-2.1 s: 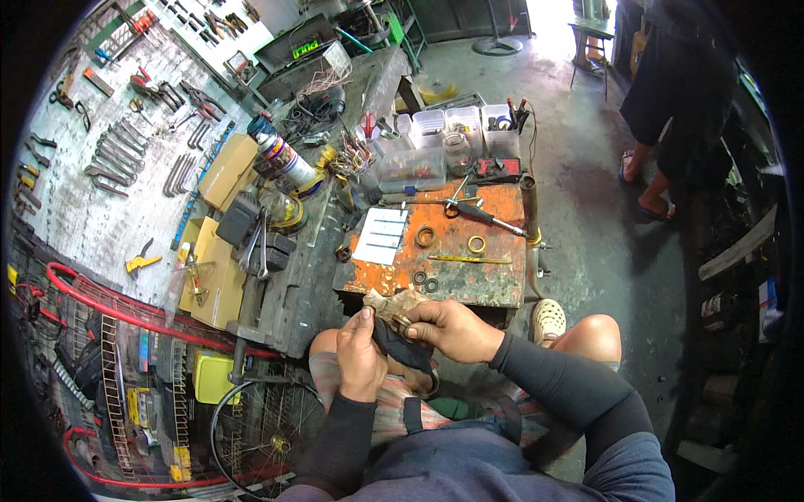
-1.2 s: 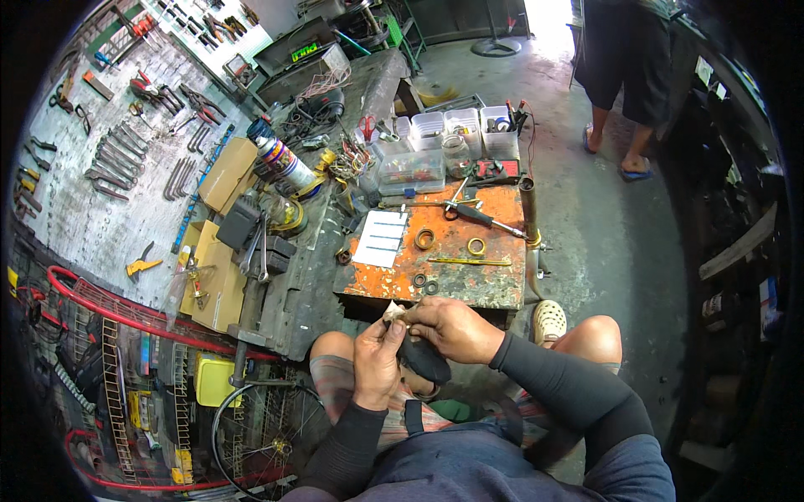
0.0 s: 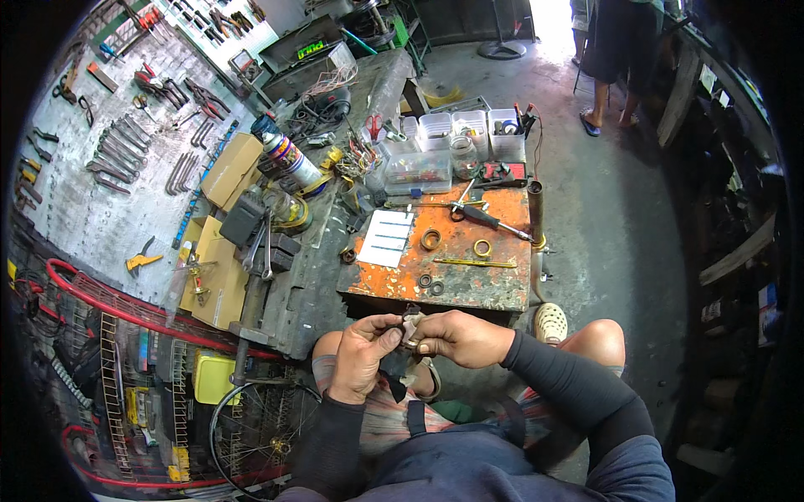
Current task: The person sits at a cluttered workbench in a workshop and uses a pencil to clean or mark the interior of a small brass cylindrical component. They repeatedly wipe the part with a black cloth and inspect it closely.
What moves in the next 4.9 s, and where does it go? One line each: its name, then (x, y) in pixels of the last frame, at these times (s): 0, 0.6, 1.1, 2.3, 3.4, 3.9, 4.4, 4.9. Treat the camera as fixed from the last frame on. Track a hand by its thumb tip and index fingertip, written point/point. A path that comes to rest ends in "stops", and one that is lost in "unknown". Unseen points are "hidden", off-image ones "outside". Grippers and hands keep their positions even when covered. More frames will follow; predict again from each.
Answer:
black and tan cloth: (402, 351) (399, 359) (412, 348) (417, 279) (429, 279) (431, 273) (431, 277) (423, 274)
small brass ring: (412, 343) (398, 333) hidden (423, 257) (439, 266) hidden hidden hidden
left hand: (398, 334)/(400, 321) (377, 319)/(393, 309) (391, 318)/(399, 306) (417, 264)/(418, 257) (437, 292)/(445, 270) (436, 283)/(434, 261) (426, 282)/(431, 273) (428, 278)/(426, 264)
right hand: (418, 348)/(415, 347) (405, 345)/(401, 335) (409, 330)/(406, 320) (430, 262)/(433, 254) (438, 275)/(436, 255) (441, 276)/(433, 279) (438, 286)/(441, 293) (435, 290)/(435, 272)

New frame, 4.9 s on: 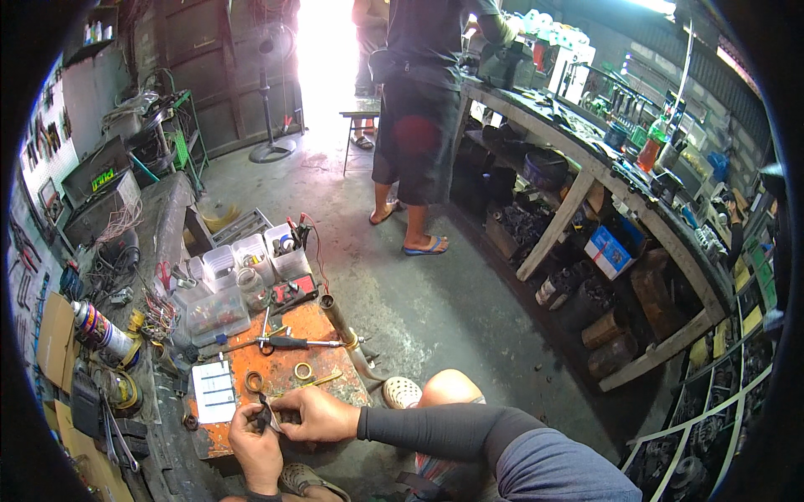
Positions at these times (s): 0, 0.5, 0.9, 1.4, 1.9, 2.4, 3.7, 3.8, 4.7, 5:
black and tan cloth: (264, 417) (258, 419) (264, 418) (288, 452) (267, 433) (250, 428) (217, 397) stops
small brass ring: hidden hidden hidden (279, 425) (279, 386) (280, 389) (277, 411) (277, 411) (269, 416) (269, 414)
left hand: (270, 418)/(261, 406) (268, 421)/(254, 416) (273, 424)/(259, 418) (288, 423)/(275, 414) (243, 410)/(242, 399) (216, 413)/(216, 396) (284, 419)/(269, 414) (286, 420)/(270, 416) (278, 420)/(263, 404) (274, 419)/(261, 402)
right hand: (282, 428)/(273, 411) (277, 428)/(274, 418) (282, 426)/(278, 419) (290, 432)/(273, 418) (291, 391)/(272, 374) (288, 399)/(275, 380) (284, 403)/(270, 399) (284, 401)/(270, 399) (284, 415)/(271, 405) (285, 414)/(272, 407)

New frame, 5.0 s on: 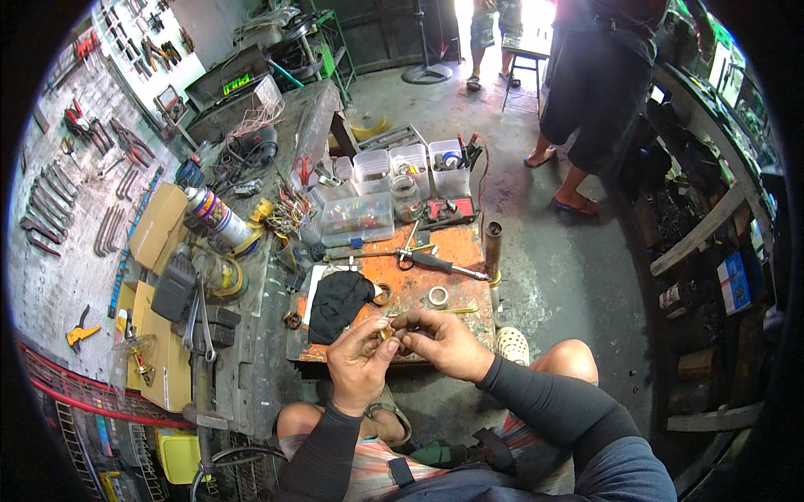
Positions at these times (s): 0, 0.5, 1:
small brass ring: (387, 333) (357, 332) (351, 327)
left hand: (392, 339)/(383, 318) (335, 335)/(352, 317) (329, 330)/(350, 314)

